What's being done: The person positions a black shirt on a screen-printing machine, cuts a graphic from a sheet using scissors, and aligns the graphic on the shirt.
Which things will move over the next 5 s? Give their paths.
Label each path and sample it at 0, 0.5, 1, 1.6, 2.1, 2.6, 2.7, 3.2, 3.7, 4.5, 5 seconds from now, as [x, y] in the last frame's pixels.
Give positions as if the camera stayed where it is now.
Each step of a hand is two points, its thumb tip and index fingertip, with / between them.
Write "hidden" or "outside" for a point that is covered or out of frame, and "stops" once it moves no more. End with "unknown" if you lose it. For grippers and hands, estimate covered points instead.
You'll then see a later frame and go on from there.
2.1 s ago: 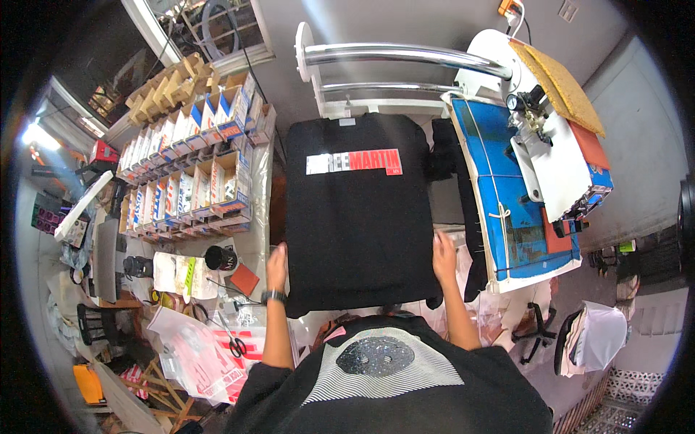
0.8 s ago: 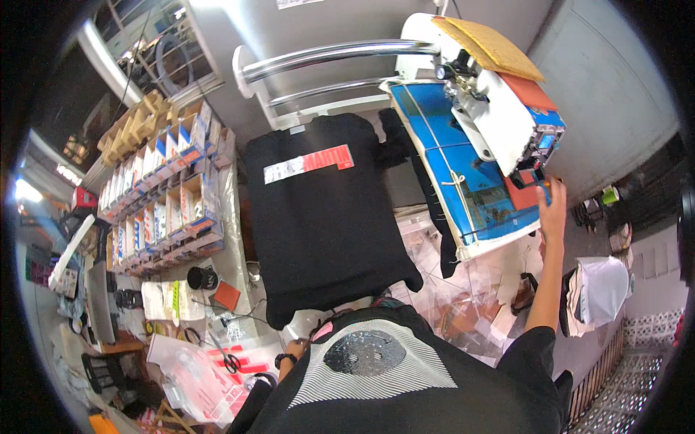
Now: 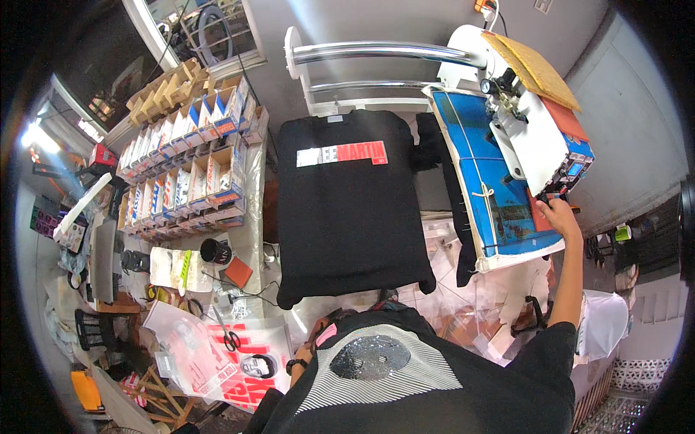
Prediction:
heat press head with blue platen: [513, 163] [497, 163] [421, 169] [341, 179] [341, 163] stops
black T-shirt with JOKE LANG! print: hidden hidden [487, 188] [487, 188] [487, 188] [505, 196] [514, 190] [521, 137] [541, 105] [493, 100] [520, 145]
left hand: [317, 342]/[314, 341] [317, 334]/[314, 330] [312, 334]/[310, 327] [314, 325]/[315, 315] [421, 308]/[420, 289] [482, 262]/[481, 264] [513, 240]/[507, 237] [534, 231]/[528, 233] unknown
right hand: [537, 201]/[548, 215] [522, 207]/[530, 210] [458, 232]/[479, 204] [348, 246]/[401, 179] [409, 338]/[409, 323] [492, 274]/[500, 252] [512, 250]/[518, 223] [602, 122]/[597, 117] unknown

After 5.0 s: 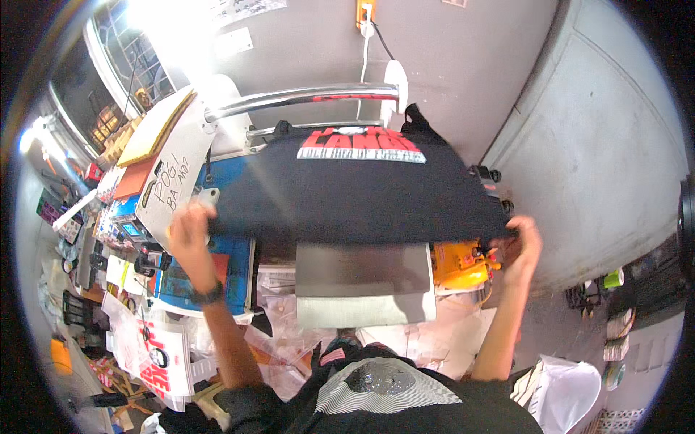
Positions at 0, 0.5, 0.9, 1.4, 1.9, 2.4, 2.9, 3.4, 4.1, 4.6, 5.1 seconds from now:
heat press head with blue platen: [187, 201] [187, 201] [187, 201] [187, 201] [187, 201] [187, 201] [187, 201] [187, 201] [187, 201] [191, 211] [215, 207]
black T-shirt with JOKE LANG! print: [358, 187] [363, 253] [363, 261] [363, 264] [358, 243] [356, 224] [355, 230] [361, 255] [348, 261] stops
left hand: [197, 214]/[202, 211] [272, 323]/[271, 318] [272, 334]/[271, 329] [275, 337]/[274, 331] [292, 305]/[294, 298] [322, 265]/[324, 258] [299, 276]/[292, 266] [277, 336]/[281, 338] [299, 396]/[301, 398] [271, 418]/[274, 419] [268, 386]/[270, 388]
right hand: [521, 222]/[510, 222] [454, 308]/[452, 309] [450, 320]/[449, 320] [447, 324]/[449, 325] [430, 199]/[425, 199] [430, 179]/[431, 183] [431, 187]/[439, 189] [444, 318]/[438, 318] [269, 331]/[262, 323] [157, 264]/[162, 256] [174, 266]/[184, 260]

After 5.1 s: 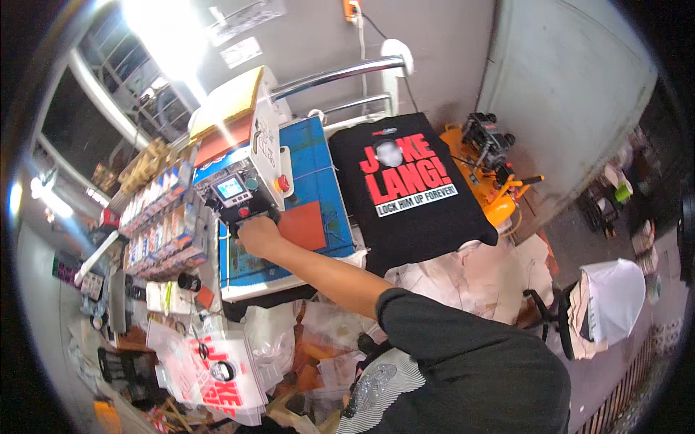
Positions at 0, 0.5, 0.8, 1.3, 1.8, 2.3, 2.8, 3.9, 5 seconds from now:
heat press head with blue platen: [266, 190] [361, 174] [391, 163] [403, 158] [411, 155] stops
black T-shirt with #FREEMARTIN transfer and plain back: hidden [270, 228] [270, 228] [270, 228] [252, 233] [216, 217] [282, 230] [354, 329] [271, 235]
left hand: [346, 366]/[349, 369] [344, 327]/[346, 330] [360, 336]/[359, 336] [332, 336]/[338, 338] [234, 324]/[243, 321] [170, 288]/[186, 295] [253, 240]/[247, 239] [207, 278]/[201, 268] [181, 198]/[180, 203]
right hand: [240, 246]/[249, 238] [346, 220]/[359, 215] [400, 206]/[409, 199] [419, 196]/[458, 138] [399, 198]/[404, 178] [222, 299]/[208, 290] [250, 260]/[265, 254] [458, 412]/[473, 407] [297, 132]/[309, 130]

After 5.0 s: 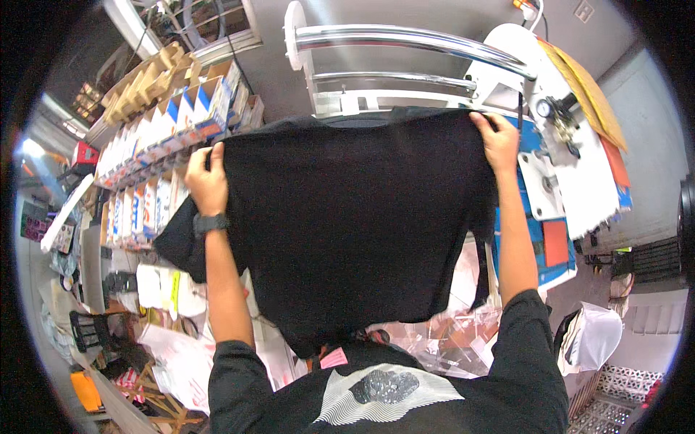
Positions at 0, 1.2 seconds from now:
black T-shirt with #FREEMARTIN transfer and plain back: [353, 222] [356, 207]
left hand: [222, 145]/[216, 152] [343, 148]/[342, 130]
right hand: [475, 117]/[481, 118] [355, 147]/[356, 130]

